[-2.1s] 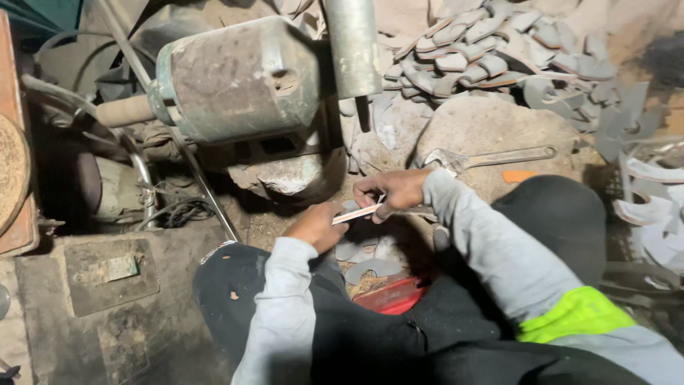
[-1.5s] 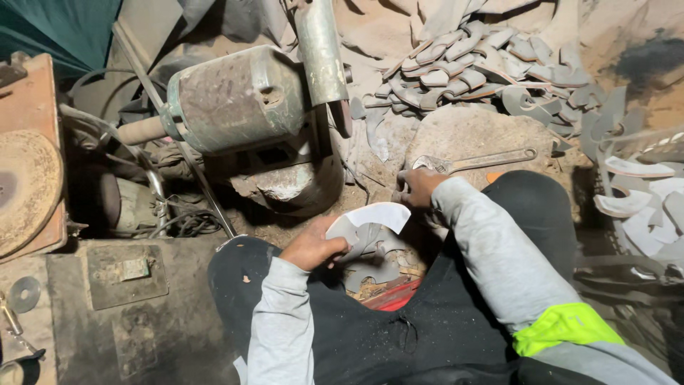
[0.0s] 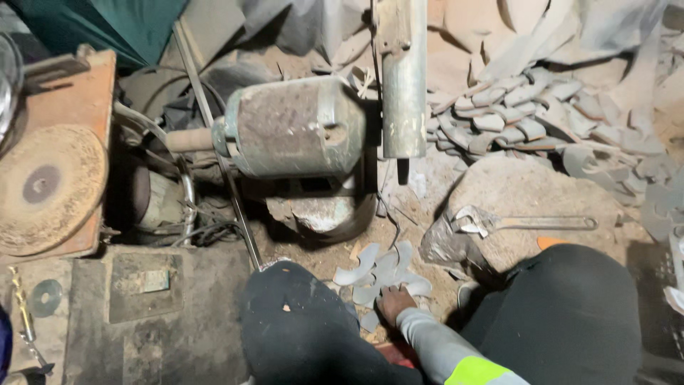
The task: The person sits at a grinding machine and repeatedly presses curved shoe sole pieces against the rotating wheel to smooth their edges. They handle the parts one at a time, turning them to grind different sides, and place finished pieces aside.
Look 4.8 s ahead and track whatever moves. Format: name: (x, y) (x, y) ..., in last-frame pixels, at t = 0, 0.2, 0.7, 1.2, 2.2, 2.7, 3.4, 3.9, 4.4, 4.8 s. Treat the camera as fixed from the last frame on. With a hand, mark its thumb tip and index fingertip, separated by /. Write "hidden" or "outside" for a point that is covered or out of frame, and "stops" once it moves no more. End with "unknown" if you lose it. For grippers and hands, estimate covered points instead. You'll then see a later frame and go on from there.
curved grey and white sole piece: (383, 287) (377, 289) (416, 185) (433, 183) (443, 196) (431, 192) (436, 188) (425, 186) (422, 174) (424, 151)
left hand: (262, 362)/(258, 353) (241, 309)/(238, 292) (446, 261)/(439, 247) (473, 226)/(475, 235) (448, 232)/(437, 225) (465, 223)/(463, 224) (480, 227)/(486, 223) (464, 221)/(461, 226) (450, 223)/(453, 231) (439, 209)/(442, 217)
right hand: (373, 303)/(377, 300) (380, 326)/(379, 312) (417, 178)/(422, 174) (435, 167)/(433, 166) (450, 180)/(456, 183) (439, 176)/(449, 179) (431, 169)/(441, 164) (430, 166)/(444, 158) (428, 161)/(437, 158) (427, 147)/(437, 146)

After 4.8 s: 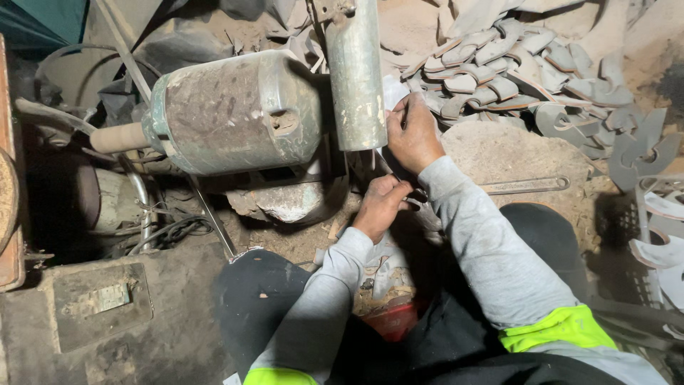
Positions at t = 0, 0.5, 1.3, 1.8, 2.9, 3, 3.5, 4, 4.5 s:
curved grey and white sole piece: (389, 115) (386, 139) (396, 156) (384, 140) (405, 191) (404, 191) (399, 164) (396, 158) (393, 156)
left hand: (409, 185)/(413, 193) (435, 207)/(429, 220) (430, 185)/(437, 199) (398, 167)/(407, 174) (403, 208)/(398, 202) (407, 205)/(403, 199) (403, 195)/(406, 196) (398, 187)/(403, 190) (394, 182)/(400, 186)
right hand: (389, 113)/(400, 110) (387, 136)/(400, 129) (400, 141)/(406, 140) (387, 116)/(398, 112) (422, 200)/(414, 172) (417, 202)/(409, 181) (391, 149)/(388, 145) (389, 140)/(379, 128) (385, 135)/(382, 129)

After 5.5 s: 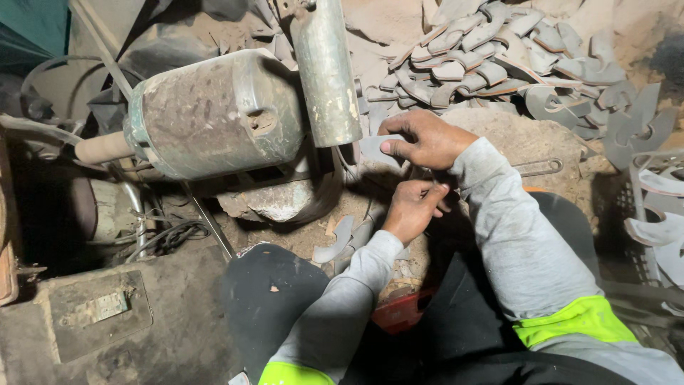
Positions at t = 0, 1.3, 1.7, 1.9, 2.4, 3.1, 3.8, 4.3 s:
curved grey and white sole piece: (387, 156) (381, 161) (390, 174) (386, 171) (380, 155) (382, 165) (382, 161) (384, 167)
left hand: (445, 186)/(447, 197) (380, 182)/(386, 181) (397, 199)/(393, 189) (376, 195)/(371, 182) (405, 192)/(396, 176) (407, 186)/(419, 183) (404, 180)/(415, 181) (381, 202)/(378, 191)
right hand: (383, 149)/(385, 144) (375, 119)/(376, 111) (387, 157)/(383, 138) (402, 170)/(392, 159) (386, 137)/(392, 137) (370, 128)/(383, 125) (365, 120)/(374, 120) (398, 156)/(391, 140)

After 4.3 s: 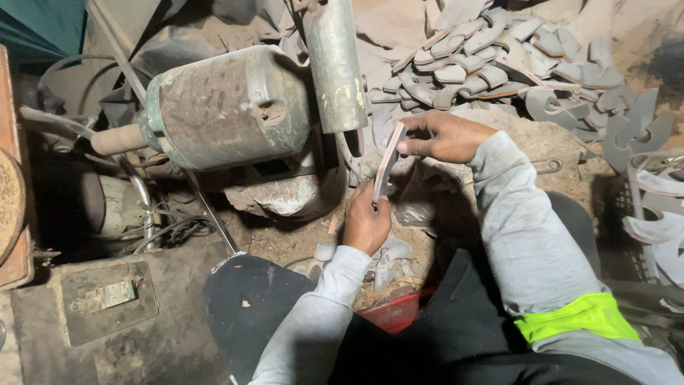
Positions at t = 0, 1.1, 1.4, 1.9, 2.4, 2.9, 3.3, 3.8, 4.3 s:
curved grey and white sole piece: (387, 163) (388, 171) (388, 180) (408, 165) (371, 126) (383, 147) (397, 188) (391, 158) (382, 151)
left hand: (384, 197)/(381, 186) (413, 194)/(418, 187) (388, 197)/(383, 193) (403, 187)/(392, 171) (383, 169)/(380, 172) (388, 172)/(402, 171) (382, 192)/(388, 175) (406, 186)/(405, 176) (403, 168)/(413, 177)
right hand: (401, 151)/(394, 137) (377, 144)/(380, 143) (404, 156)/(399, 125) (400, 149)/(401, 146) (379, 143)/(379, 120) (387, 135)/(389, 140) (405, 165)/(403, 161) (397, 150)/(402, 143) (383, 135)/(385, 128)

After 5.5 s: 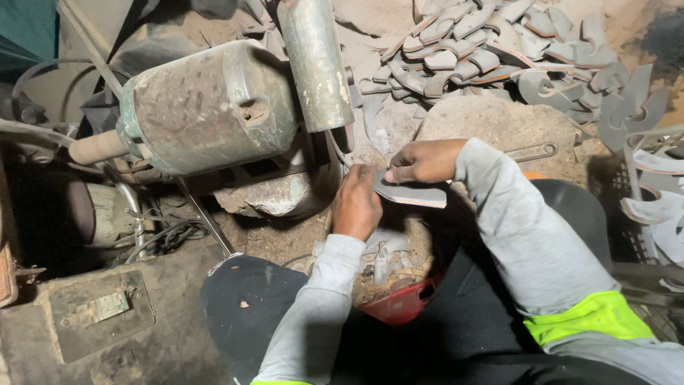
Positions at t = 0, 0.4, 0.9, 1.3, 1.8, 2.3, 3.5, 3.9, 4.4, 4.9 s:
curved grey and white sole piece: (407, 194) (382, 140) (367, 128) (365, 126) (396, 146) (379, 173) (396, 165) (366, 132) (360, 121) (358, 133)
left hand: (367, 191)/(374, 168) (396, 181)/(398, 165) (387, 158)/(400, 165) (386, 157)/(399, 163) (393, 183)/(388, 174) (381, 182)/(373, 176) (384, 171)/(372, 162) (378, 167)/(365, 157) (372, 157)/(367, 144) (369, 156)/(370, 146)
right hand: (387, 180)/(393, 185) (382, 137)/(388, 139) (366, 129)/(373, 128) (365, 126)/(374, 125) (405, 153)/(407, 153) (397, 173)/(398, 169) (390, 156)/(391, 136) (377, 146)/(374, 120) (365, 137)/(364, 107) (361, 135)/(363, 108)

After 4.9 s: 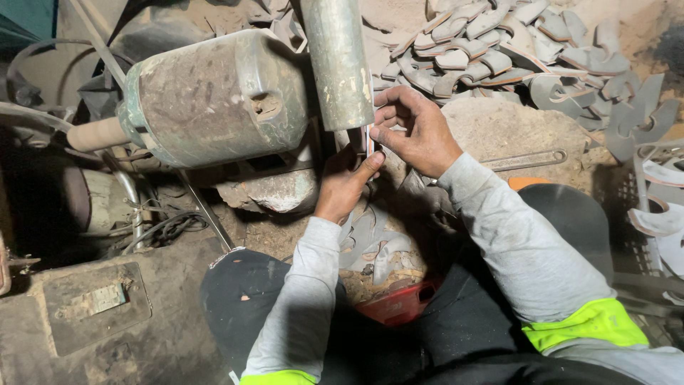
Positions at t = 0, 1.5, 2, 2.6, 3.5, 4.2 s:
curved grey and white sole piece: (369, 130) (377, 142) (367, 140) (377, 176) (381, 154) (368, 143)
left hand: (380, 155)/(379, 144) (389, 186)/(373, 159) (380, 164)/(370, 147) (396, 211)/(375, 177) (382, 191)/(366, 161) (380, 166)/(379, 157)
right hand: (372, 133)/(375, 105) (385, 163)/(380, 134) (374, 133)/(373, 108) (388, 187)/(381, 158) (393, 171)/(379, 136) (371, 131)/(375, 113)

